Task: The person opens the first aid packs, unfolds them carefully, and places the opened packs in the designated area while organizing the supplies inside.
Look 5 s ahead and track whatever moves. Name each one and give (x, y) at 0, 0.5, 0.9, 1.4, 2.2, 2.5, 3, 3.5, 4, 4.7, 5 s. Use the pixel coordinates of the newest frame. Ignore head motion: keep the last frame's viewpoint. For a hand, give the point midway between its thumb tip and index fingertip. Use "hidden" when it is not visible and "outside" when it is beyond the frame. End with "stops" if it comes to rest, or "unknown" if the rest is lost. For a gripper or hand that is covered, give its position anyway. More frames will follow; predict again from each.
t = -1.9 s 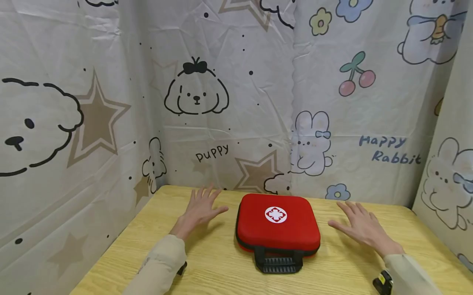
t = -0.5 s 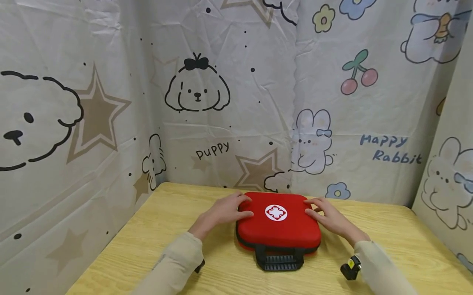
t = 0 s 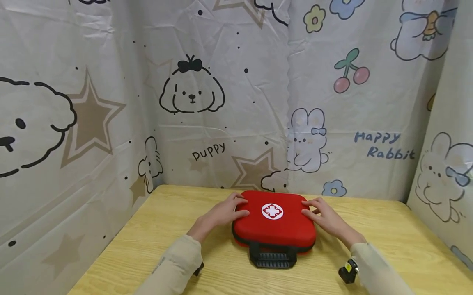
left hand: (248, 206) (247, 203) (246, 202) (245, 201) (246, 200) (245, 200) (252, 203) (263, 217) (262, 215) (267, 213) (267, 212)

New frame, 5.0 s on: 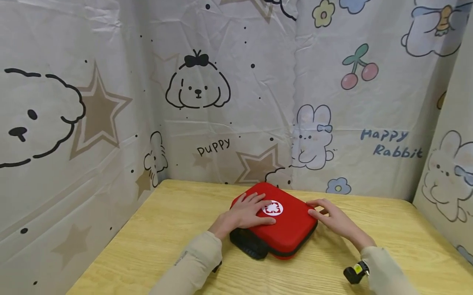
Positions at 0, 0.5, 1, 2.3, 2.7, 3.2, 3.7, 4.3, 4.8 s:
right hand: (305, 206) (311, 211) (312, 215) (317, 219) (318, 223) (316, 231) (311, 239) (304, 247) (304, 247)

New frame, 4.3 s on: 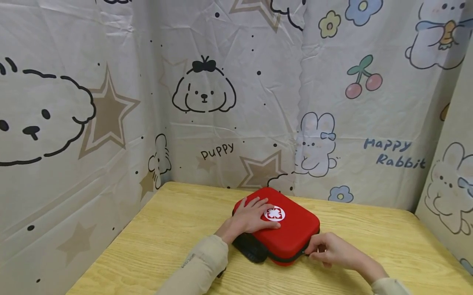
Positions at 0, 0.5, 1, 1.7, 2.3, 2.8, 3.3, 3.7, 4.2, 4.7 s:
left hand: (274, 213) (274, 213) (271, 219) (276, 228) stops
right hand: (306, 254) (306, 253) (315, 243) (318, 229) (321, 237) (322, 241) (322, 241) (321, 245) (318, 249) (316, 249)

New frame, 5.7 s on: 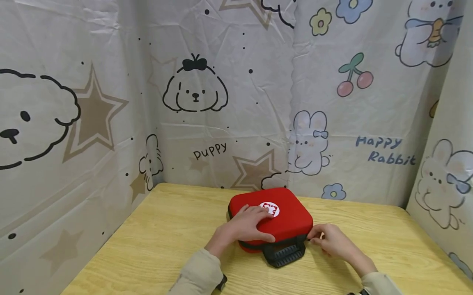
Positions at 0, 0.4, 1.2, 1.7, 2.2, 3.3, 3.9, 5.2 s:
left hand: (273, 225) (274, 236) (279, 233) (281, 229) (280, 230) (276, 225) (277, 225) (283, 225)
right hand: (307, 238) (315, 233) (303, 242) (292, 249) (292, 248) (309, 238) (309, 242) (301, 245)

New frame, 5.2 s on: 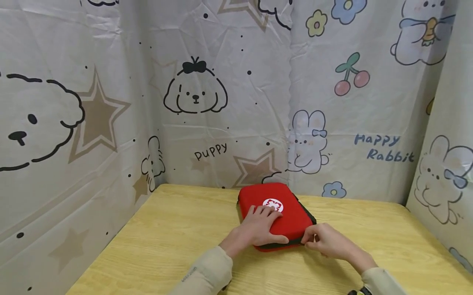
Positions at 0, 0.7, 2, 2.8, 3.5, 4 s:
left hand: (284, 223) (274, 228) (283, 228) (287, 224) (290, 220) (289, 218)
right hand: (301, 242) (311, 236) (303, 244) (300, 247) (293, 243) (288, 241)

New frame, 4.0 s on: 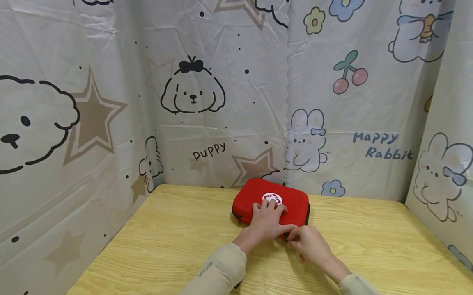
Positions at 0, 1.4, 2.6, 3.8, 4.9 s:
red first aid kit case: (271, 208) (272, 209) (281, 211) (285, 214) (285, 214)
left hand: (288, 217) (273, 219) (258, 212) (270, 217) (271, 223)
right hand: (287, 241) (292, 207) (295, 223) (300, 214) (299, 214)

